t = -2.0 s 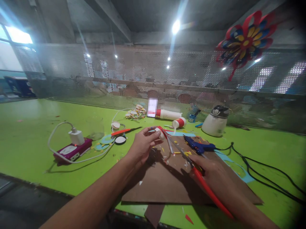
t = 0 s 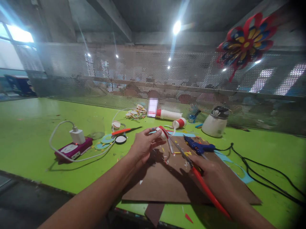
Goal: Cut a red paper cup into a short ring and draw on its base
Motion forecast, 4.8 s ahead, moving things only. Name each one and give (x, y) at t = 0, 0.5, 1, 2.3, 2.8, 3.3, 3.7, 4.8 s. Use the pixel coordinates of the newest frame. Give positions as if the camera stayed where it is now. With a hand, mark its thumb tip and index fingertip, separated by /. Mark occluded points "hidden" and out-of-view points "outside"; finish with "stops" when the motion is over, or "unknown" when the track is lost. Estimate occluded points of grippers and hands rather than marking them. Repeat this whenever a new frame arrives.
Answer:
left hand: (161, 131)/(159, 131) (160, 130)/(158, 129) (162, 131)/(160, 129) (165, 133)/(160, 128) (165, 133)/(161, 126) stops

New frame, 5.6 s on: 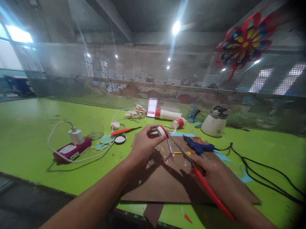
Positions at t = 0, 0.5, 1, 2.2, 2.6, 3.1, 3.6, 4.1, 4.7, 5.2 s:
left hand: (168, 136)/(162, 127) (164, 131)/(161, 128) (166, 134)/(163, 129) (163, 132)/(161, 130) (165, 133)/(161, 129) (165, 134)/(162, 130) (165, 134)/(162, 130) (165, 134)/(162, 129) (167, 136)/(162, 128) unknown

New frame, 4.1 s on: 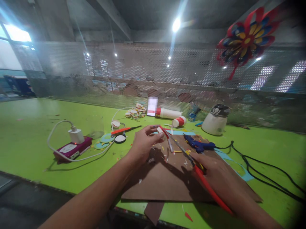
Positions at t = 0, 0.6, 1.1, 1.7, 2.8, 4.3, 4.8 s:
red-handled scissors: (194, 162) (194, 162) (194, 162) (195, 162) (197, 154) (192, 150) (195, 149)
right hand: (192, 165)/(186, 162) (192, 165)/(186, 163) (194, 165)/(184, 156) (193, 166)/(185, 161) (197, 159)/(189, 151) (193, 154)/(191, 150) unknown

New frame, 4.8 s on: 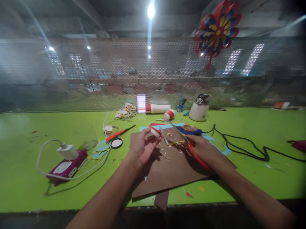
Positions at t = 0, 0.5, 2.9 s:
short red and white paper cup base: (156, 132) (165, 132) (163, 126)
left hand: (153, 129)/(153, 130) (173, 139)/(164, 123) (166, 128)/(163, 121)

